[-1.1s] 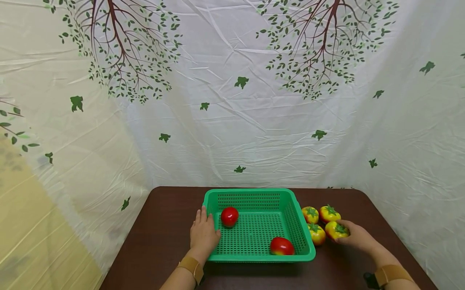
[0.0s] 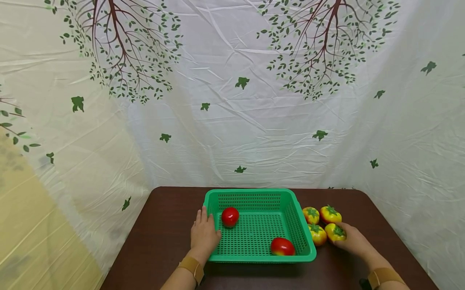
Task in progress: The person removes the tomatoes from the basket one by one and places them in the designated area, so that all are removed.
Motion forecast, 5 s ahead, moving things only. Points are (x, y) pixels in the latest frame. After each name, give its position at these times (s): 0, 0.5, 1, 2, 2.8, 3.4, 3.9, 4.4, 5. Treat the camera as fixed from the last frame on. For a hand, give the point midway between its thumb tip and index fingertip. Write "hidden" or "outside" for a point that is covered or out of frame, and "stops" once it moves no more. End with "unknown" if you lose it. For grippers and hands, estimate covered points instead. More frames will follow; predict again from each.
right hand: (339, 230) (339, 230) (339, 229) (302, 206) (272, 217) (269, 239) (278, 247) stops

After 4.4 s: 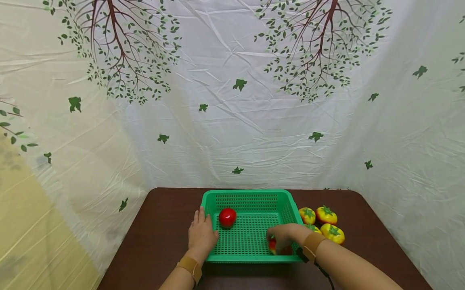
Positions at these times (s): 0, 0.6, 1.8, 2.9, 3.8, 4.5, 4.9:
yellow-red tomato: (280, 246) (280, 246) (276, 240) (313, 212) (330, 231) (329, 246) (327, 251)
right hand: (280, 246) (279, 246) (277, 238) (315, 210) (332, 228) (331, 243) (328, 247)

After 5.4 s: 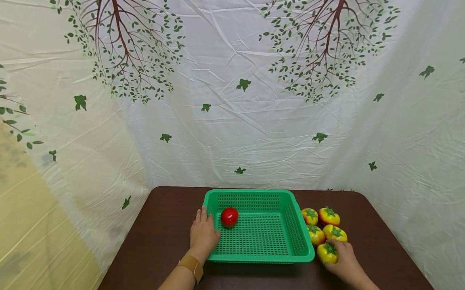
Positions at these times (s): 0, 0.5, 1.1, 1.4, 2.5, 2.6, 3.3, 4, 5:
right hand: (330, 250) (326, 251) (323, 250) (323, 249) (321, 228) (319, 227) (262, 212) (240, 215) (235, 222)

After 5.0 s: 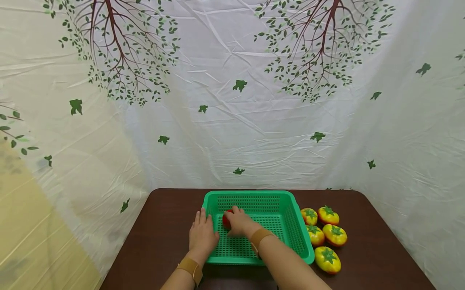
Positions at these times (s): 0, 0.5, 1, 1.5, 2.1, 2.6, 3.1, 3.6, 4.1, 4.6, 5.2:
yellow-red tomato: (229, 220) (233, 225) (239, 229) (243, 229) (247, 228) (248, 220) (257, 206) (282, 207) (311, 206) (346, 220) (361, 238)
right hand: (234, 223) (238, 222) (242, 226) (246, 226) (251, 227) (251, 221) (260, 204) (283, 204) (312, 204) (345, 214) (361, 231)

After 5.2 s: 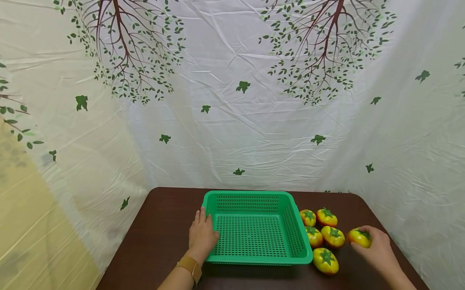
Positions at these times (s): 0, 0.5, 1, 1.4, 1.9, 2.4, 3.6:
yellow-red tomato: (360, 239) (358, 248) (351, 254) (348, 254) (349, 254) (348, 255) (348, 263)
right hand: (359, 233) (359, 244) (352, 252) (349, 252) (350, 250) (348, 249) (347, 253)

